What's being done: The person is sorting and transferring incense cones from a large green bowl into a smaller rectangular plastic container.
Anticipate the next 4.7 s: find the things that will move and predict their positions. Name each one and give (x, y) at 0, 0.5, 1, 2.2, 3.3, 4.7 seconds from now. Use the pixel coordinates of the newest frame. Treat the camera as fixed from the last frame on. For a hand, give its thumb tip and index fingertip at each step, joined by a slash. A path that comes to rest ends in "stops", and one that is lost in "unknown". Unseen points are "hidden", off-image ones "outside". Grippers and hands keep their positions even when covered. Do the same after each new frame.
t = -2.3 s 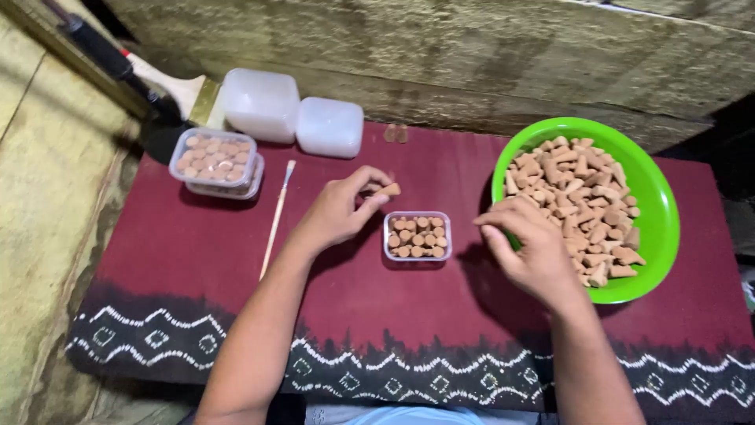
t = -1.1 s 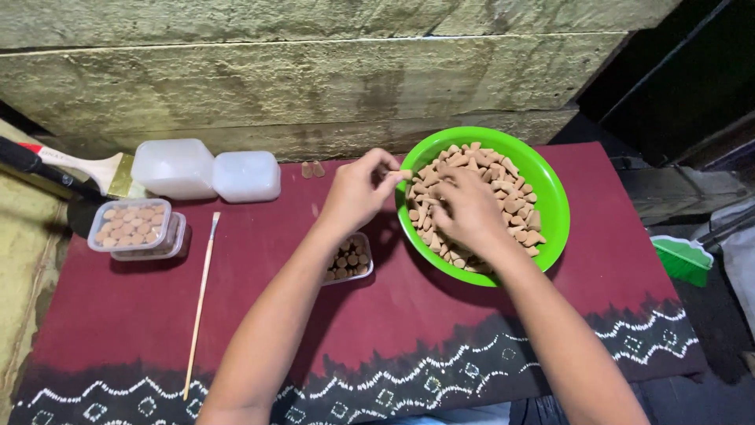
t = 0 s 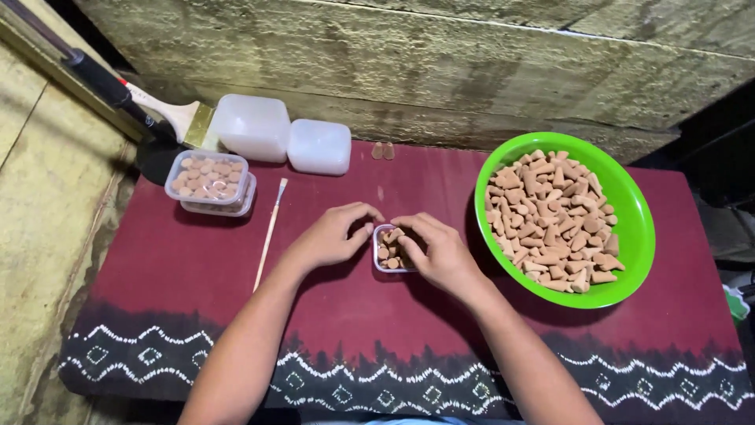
left hand: (370, 227)/(383, 220) (364, 219)/(377, 210) (365, 223)/(371, 220) (394, 270)/(399, 226) (378, 265)/(411, 230) (349, 207)/(357, 210)
right hand: (400, 238)/(390, 223) (381, 240)/(376, 226) (398, 240)/(381, 237) (425, 255)/(417, 221) (420, 264)/(433, 229) (605, 223)/(598, 213)

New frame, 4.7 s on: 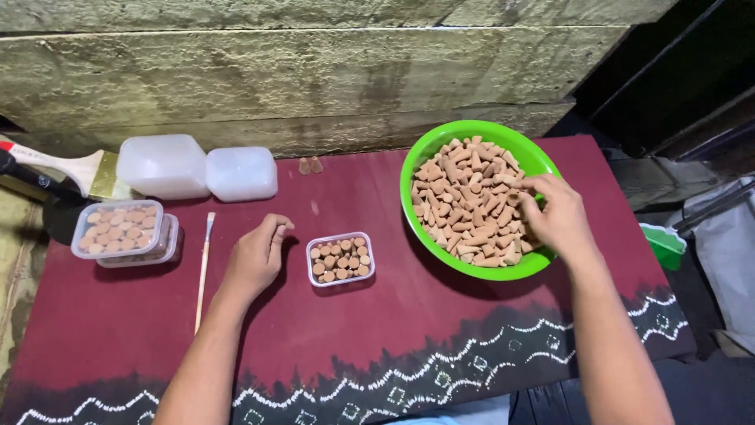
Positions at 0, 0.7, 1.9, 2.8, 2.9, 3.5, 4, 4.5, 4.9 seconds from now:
tan incense cone: hidden hidden (385, 250) (341, 243) (341, 243) (345, 242) (345, 242) hidden hidden
left hand: (281, 226)/(291, 228) (292, 235)/(297, 236) (343, 284)/(343, 251) (338, 281)/(340, 253) (338, 282)/(340, 254) (337, 282)/(340, 250) (338, 282)/(339, 250) (296, 240)/(304, 242) (312, 235)/(333, 239)
right hand: (524, 195)/(515, 186) (506, 186)/(501, 166) (383, 251)/(372, 238) (348, 252)/(348, 247) (348, 253)/(347, 249) (365, 253)/(354, 249) (372, 251)/(356, 249) (472, 219)/(477, 202) (455, 211)/(461, 196)

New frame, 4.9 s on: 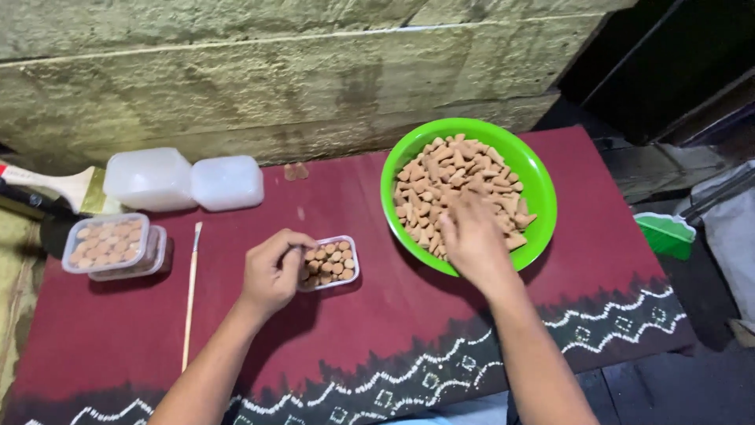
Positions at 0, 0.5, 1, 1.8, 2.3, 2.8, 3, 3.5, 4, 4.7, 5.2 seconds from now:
tan incense cone: hidden hidden hidden hidden (464, 195) (415, 157) (415, 160) (402, 158) (313, 213) (297, 236) (289, 239)
left hand: (296, 243)/(317, 246) (402, 197)/(405, 166) (401, 200)/(417, 172) (473, 213)/(481, 206) (454, 206)/(458, 189) (414, 168)/(409, 146) (409, 165)/(413, 145) (410, 157)/(413, 147) (312, 219)/(304, 199) (301, 241)/(300, 228) (295, 243)/(293, 232)
right hand: (438, 214)/(445, 198) (447, 169)/(445, 143) (486, 225)/(474, 198) (515, 211)/(506, 200) (514, 210)/(506, 197) (436, 235)/(429, 191) (441, 191)/(438, 167) (504, 206)/(504, 186) (515, 205)/(520, 184) (360, 276)/(346, 262) (338, 253)/(320, 252)

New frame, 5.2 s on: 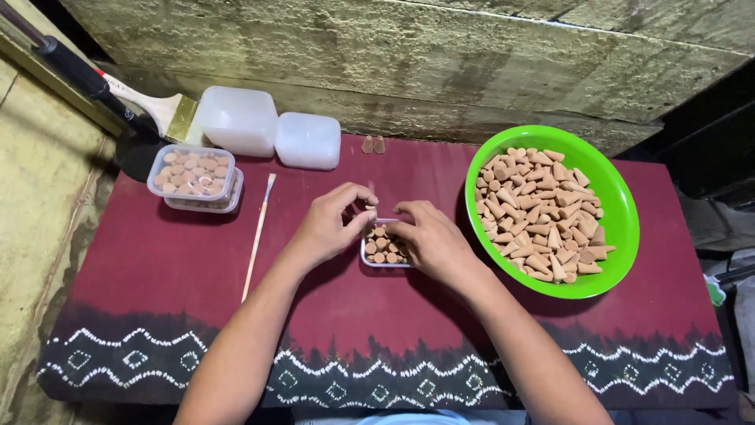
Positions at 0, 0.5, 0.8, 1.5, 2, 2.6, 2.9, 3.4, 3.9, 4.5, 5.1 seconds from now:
left hand: (373, 215)/(375, 203) (377, 221)/(379, 210) (375, 219)/(376, 209) (378, 221)/(380, 212) (385, 222)/(390, 216) (383, 221)/(389, 214) (385, 223)/(391, 216) (388, 225)/(393, 219) (386, 229)/(390, 223) (383, 233)/(384, 228) (384, 240)/(385, 236)

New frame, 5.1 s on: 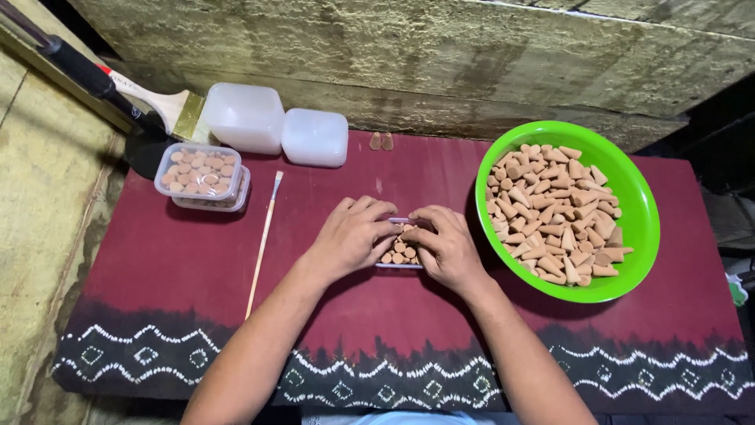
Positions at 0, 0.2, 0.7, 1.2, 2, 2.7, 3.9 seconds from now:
left hand: (392, 240)/(393, 236) (388, 244)/(392, 239) (379, 252)/(382, 236) (378, 257)/(379, 227) (398, 266)/(403, 253) (398, 269)/(409, 258) (360, 214)/(373, 212)
right hand: (419, 239)/(405, 238) (420, 239)/(406, 238) (421, 241)/(409, 235) (422, 238)/(422, 213) (421, 240)/(414, 221) (417, 248)/(413, 224) (620, 216)/(632, 192)

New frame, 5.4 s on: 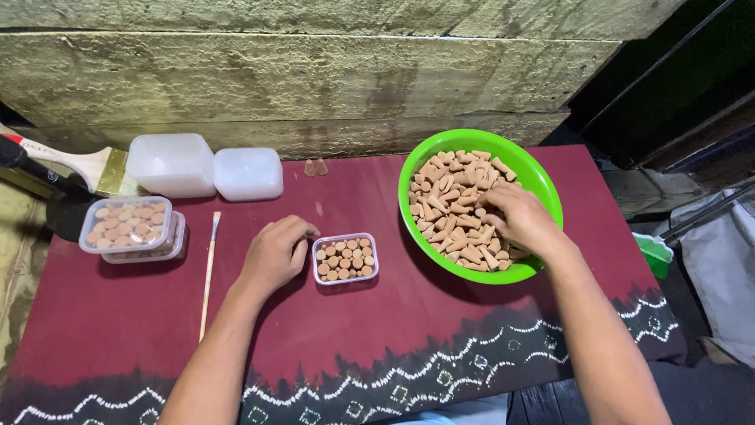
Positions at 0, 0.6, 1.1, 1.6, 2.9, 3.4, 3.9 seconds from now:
right hand: (483, 220)/(479, 209) (501, 183)/(492, 174) (419, 186)/(418, 186) (502, 194)/(498, 190) (465, 194)/(461, 176) (466, 203)/(463, 197) (453, 195)/(448, 181)

